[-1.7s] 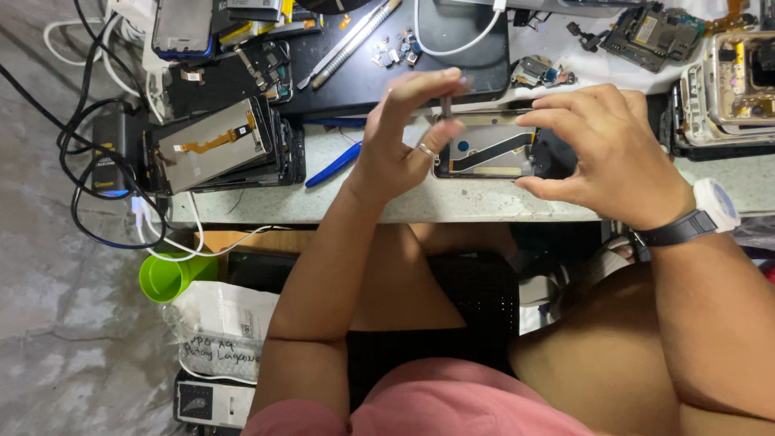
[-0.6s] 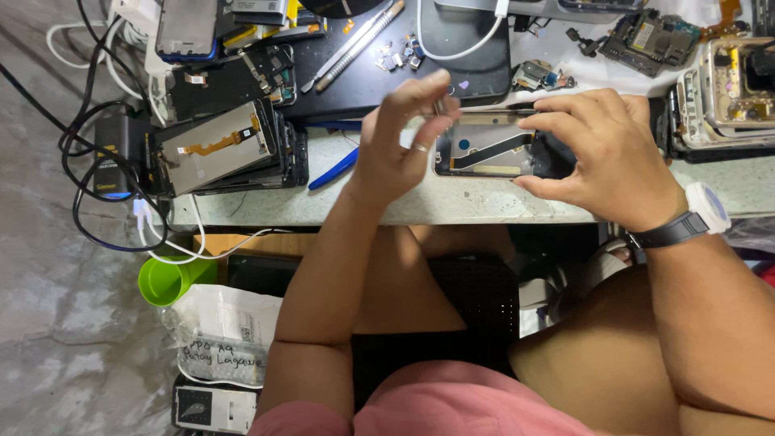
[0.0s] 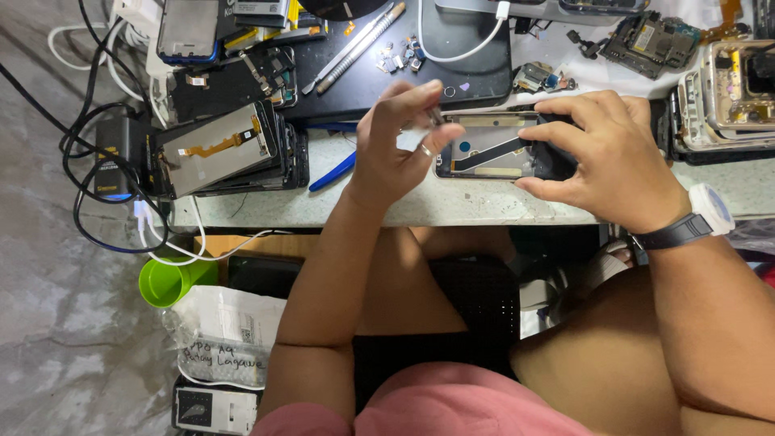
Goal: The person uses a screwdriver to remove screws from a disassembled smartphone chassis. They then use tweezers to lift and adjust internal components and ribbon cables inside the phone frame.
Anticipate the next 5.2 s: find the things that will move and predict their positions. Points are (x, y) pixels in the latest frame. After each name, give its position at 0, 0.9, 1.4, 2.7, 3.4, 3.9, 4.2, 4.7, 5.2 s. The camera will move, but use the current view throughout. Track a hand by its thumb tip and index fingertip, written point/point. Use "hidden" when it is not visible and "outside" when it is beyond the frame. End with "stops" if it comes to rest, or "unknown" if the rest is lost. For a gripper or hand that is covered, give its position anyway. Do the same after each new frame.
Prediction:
silver precision screwdriver with red cap: (435, 115) (420, 104) (432, 109) (432, 109) (446, 112) (432, 112) (434, 112) (417, 118) (411, 120)
left hand: (464, 131)/(446, 86) (439, 114)/(406, 71) (453, 120)/(431, 79) (451, 119)/(427, 78) (457, 131)/(446, 89) (460, 132)/(425, 85) (456, 130)/(414, 74) (428, 91)/(390, 70) (414, 82)/(378, 74)
right hand: (526, 184)/(528, 138) (523, 186)/(527, 139) (512, 189)/(518, 133) (477, 190)/(487, 154) (476, 187)/(488, 153) (476, 188)/(488, 155) (475, 179)/(485, 154) stops

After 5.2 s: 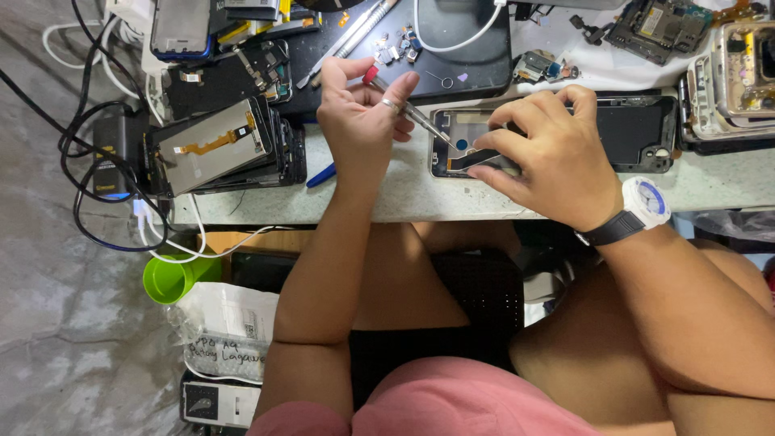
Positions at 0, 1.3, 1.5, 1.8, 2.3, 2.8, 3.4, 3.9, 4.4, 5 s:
silver precision screwdriver with red cap: (411, 111) (411, 110) (417, 109) (423, 105) (429, 106) (429, 106) (407, 94) (409, 100) (425, 100) (426, 94)
left hand: (413, 73)/(376, 65) (408, 72)/(373, 65) (417, 73)/(379, 62) (413, 84)/(380, 57) (420, 96)/(392, 66) (419, 102)/(390, 70) (407, 103)/(368, 65) (416, 101)/(394, 73) (429, 103)/(417, 78) (436, 92)/(417, 57)
right hand: (476, 172)/(485, 147) (476, 171)/(485, 147) (477, 173)/(485, 147) (474, 167)/(485, 137) (469, 151)/(478, 135) (470, 141)/(483, 141) (464, 155)/(482, 119) (487, 185)/(495, 157) (491, 189)/(499, 161) (491, 191)/(499, 166)

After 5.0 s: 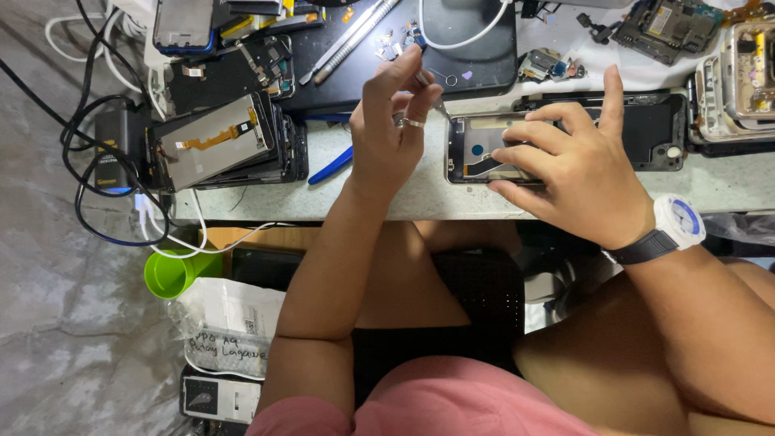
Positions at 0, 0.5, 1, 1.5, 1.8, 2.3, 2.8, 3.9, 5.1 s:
left hand: (439, 87)/(421, 52) (459, 100)/(426, 60) (455, 100)/(431, 63) (458, 100)/(436, 67) (458, 94)/(443, 61) (454, 98)/(441, 62) (454, 97)/(438, 61) (449, 96)/(418, 53) (443, 108)/(403, 51)
right hand: (494, 188)/(502, 163) (495, 188)/(503, 163) (495, 188)/(503, 163) (494, 188)/(504, 162) (493, 188)/(501, 161) (493, 189)/(499, 162) (490, 189)/(498, 161) (489, 188)/(497, 161) (478, 154)/(483, 135)

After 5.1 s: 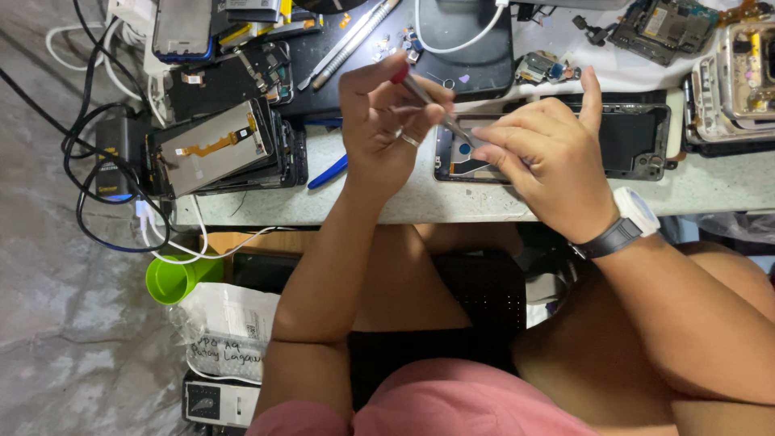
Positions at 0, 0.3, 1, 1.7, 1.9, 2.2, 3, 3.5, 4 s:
silver precision screwdriver with red cap: (432, 105) (414, 103) (430, 110) (421, 107) (437, 102) (425, 98) stops
left hand: (440, 112)/(400, 57) (428, 103)/(402, 67) (439, 115)/(429, 82) (443, 113)/(415, 71) (451, 121)/(436, 84) (433, 111)/(416, 73) (453, 117)/(434, 74) (445, 112)/(424, 78) (444, 114)/(430, 76)
right hand: (475, 158)/(480, 139) (472, 181)/(479, 151) stops

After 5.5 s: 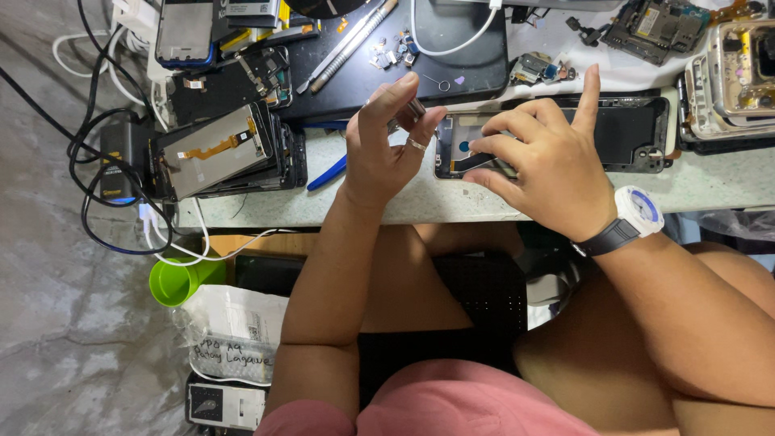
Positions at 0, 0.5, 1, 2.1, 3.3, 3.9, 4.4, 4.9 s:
silver precision screwdriver with red cap: (415, 109) (434, 114) (423, 108) (407, 110) (412, 107) (412, 109) (406, 112) (393, 145)
left hand: (442, 114)/(411, 79) (452, 123)/(438, 90) (442, 116)/(419, 76) (430, 112)/(383, 77) (433, 114)/(400, 78) (436, 114)/(404, 83) (431, 111)/(394, 84) (401, 145)/(390, 141)
right hand: (469, 179)/(477, 152) (469, 179)/(478, 152) (469, 179)/(478, 153) (468, 179)/(478, 154) (468, 179)/(477, 154) (453, 145)/(456, 137) (450, 128)/(446, 131) (464, 161)/(470, 140)

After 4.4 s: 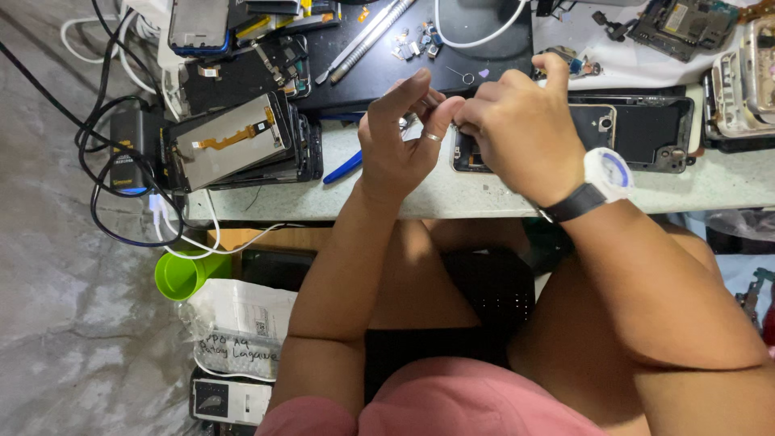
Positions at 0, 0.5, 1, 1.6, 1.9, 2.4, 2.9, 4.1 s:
silver precision screwdriver with red cap: (432, 102) (412, 137) (418, 153) (429, 147) (432, 150) (428, 146) (428, 148) (413, 138)
left hand: (456, 102)/(423, 72) (421, 137)/(409, 132) (418, 159)/(411, 163) (424, 163)/(418, 164) (416, 168)/(419, 164) (415, 162)/(422, 153) (415, 167)/(423, 157) (403, 152)/(401, 143)
right hand: (470, 121)/(466, 125) (485, 156)/(492, 134) (488, 170)/(495, 150) (490, 174)/(495, 150) (489, 175)/(494, 151) (489, 174)/(494, 151) (491, 174)/(496, 151) (455, 130)/(461, 130)

